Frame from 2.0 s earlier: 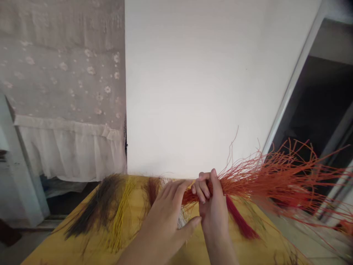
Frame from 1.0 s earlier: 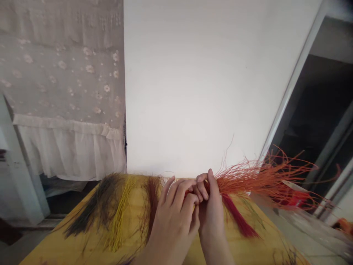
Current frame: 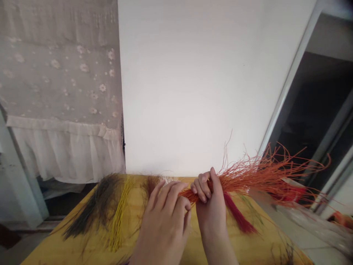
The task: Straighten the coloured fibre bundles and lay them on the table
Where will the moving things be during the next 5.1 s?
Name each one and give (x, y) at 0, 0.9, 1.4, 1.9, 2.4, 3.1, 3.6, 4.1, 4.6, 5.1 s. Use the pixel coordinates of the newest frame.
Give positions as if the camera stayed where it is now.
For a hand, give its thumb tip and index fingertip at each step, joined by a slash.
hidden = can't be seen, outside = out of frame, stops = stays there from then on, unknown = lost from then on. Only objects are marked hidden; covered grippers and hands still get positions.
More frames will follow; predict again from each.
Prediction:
orange fibre bundle: (240, 179) (268, 196) (290, 203) (290, 206) (307, 216) (289, 209) (305, 218) (283, 201) (243, 195) (260, 188)
left hand: (182, 207)/(188, 211) (175, 193)/(191, 180) (180, 196)/(192, 188) (182, 203)/(188, 209) (202, 221)/(202, 221) (196, 201)/(199, 219) (150, 176)/(153, 191) (107, 168)/(117, 174) (175, 190)/(179, 206) (180, 193)/(183, 204)
right hand: (216, 166)/(205, 182) (238, 176)/(236, 208) (258, 184)/(257, 221) (261, 186)/(259, 222) (287, 189)/(280, 228) (260, 180)/(258, 211) (270, 188)/(278, 216) (243, 179)/(238, 188) (210, 178)/(195, 181) (233, 171)/(228, 200)

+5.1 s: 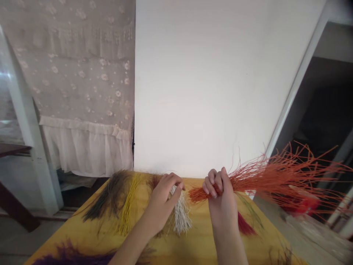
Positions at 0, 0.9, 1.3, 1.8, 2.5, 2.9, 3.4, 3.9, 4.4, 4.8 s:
orange fibre bundle: (247, 180) (261, 189) (263, 189) (264, 194) (263, 192) (261, 191) (259, 190) (265, 194) (262, 194) (259, 194)
left hand: (182, 183)/(184, 193) (187, 215)/(184, 210) (185, 205)/(189, 197) (188, 195)/(192, 198) (193, 201)/(195, 200) (189, 201)/(188, 201) (186, 202)/(183, 192) (187, 204)/(192, 202) (186, 197)/(187, 200) (191, 202)/(194, 205)
right hand: (226, 166)/(222, 190) (237, 170)/(233, 196) (236, 171)/(233, 197) (239, 173)/(236, 200) (236, 172)/(235, 198) (237, 172)/(236, 200) (228, 174)/(232, 202) (234, 178)/(238, 207) (229, 179)/(233, 209) (225, 179)/(230, 209)

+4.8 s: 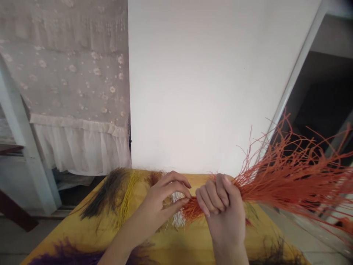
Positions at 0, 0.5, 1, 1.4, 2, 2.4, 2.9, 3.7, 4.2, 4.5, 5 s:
orange fibre bundle: (255, 188) (261, 186) (263, 190) (271, 194) (270, 194) (269, 193) (270, 192) (271, 195) (268, 193) (269, 193) (255, 186)
left hand: (187, 198)/(190, 201) (184, 207)/(185, 208) (189, 200)/(190, 205) (191, 212)/(191, 206) (184, 200)/(192, 196) (187, 204)/(195, 198) (190, 200)/(194, 204) (190, 195)/(187, 190) (192, 197)/(189, 200) (194, 199)/(191, 200) (183, 181)/(189, 170)
right hand: (222, 175)/(227, 204) (238, 175)/(243, 203) (235, 176)/(240, 206) (245, 176)/(248, 207) (243, 176)/(247, 207) (244, 178)/(247, 207) (243, 177)/(246, 207) (245, 177)/(249, 208) (244, 177)/(248, 207) (242, 176)/(246, 206) (229, 168)/(231, 190)

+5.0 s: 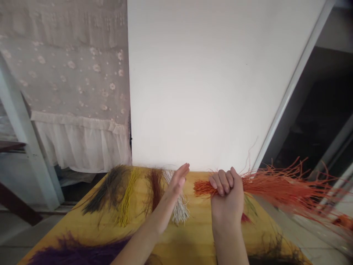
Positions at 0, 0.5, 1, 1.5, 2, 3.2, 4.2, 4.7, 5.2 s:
orange fibre bundle: (256, 183) (236, 168) (220, 168) (201, 197) (186, 219) (156, 200) (162, 198) (176, 204) (166, 203)
left hand: (183, 178)/(189, 167) (174, 180)/(188, 181) (173, 176)/(186, 177) unknown
right hand: (230, 165)/(232, 187) (205, 163)/(210, 186) (191, 173)/(200, 195) unknown

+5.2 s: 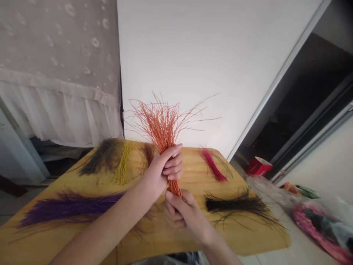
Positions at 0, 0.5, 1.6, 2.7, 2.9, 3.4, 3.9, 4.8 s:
orange fibre bundle: (168, 149) (156, 154) (108, 148) (116, 153) (119, 153) (128, 153) (113, 150) (88, 157)
left hand: (186, 146)/(175, 159) (171, 144)/(164, 169) (135, 136)/(125, 162) (143, 139)/(132, 163) (144, 140)/(132, 164) (149, 141)/(137, 160) (139, 138)/(130, 162) (120, 136)/(119, 167)
right hand: (167, 192)/(174, 213) (168, 224)/(165, 218) (174, 213)/(174, 217) (178, 209)/(181, 217) (175, 210)/(184, 219) (180, 218)/(189, 217) (183, 218)/(186, 211) (177, 213)/(174, 210)

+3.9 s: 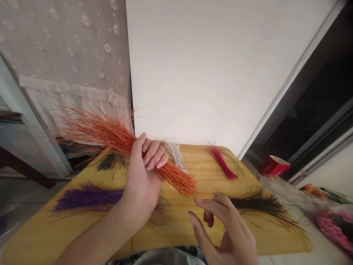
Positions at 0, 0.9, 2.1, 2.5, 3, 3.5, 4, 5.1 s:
orange fibre bundle: (128, 144) (109, 149) (98, 138) (53, 121) (195, 151) (179, 142) (140, 122) (172, 153)
left hand: (151, 133)/(143, 155) (134, 131)/(135, 158) (125, 126)/(116, 145) (78, 102)/(73, 122) (206, 158)/(208, 168) (198, 148)/(202, 156) (163, 120)/(168, 125) (192, 146)/(195, 148)
right hand: (194, 209)/(197, 202) (187, 205)/(184, 202) (183, 211)/(180, 212) (243, 184)/(240, 186) (222, 185)/(215, 184) (210, 188)/(206, 193) (207, 180)/(206, 186) (203, 185)/(201, 196)

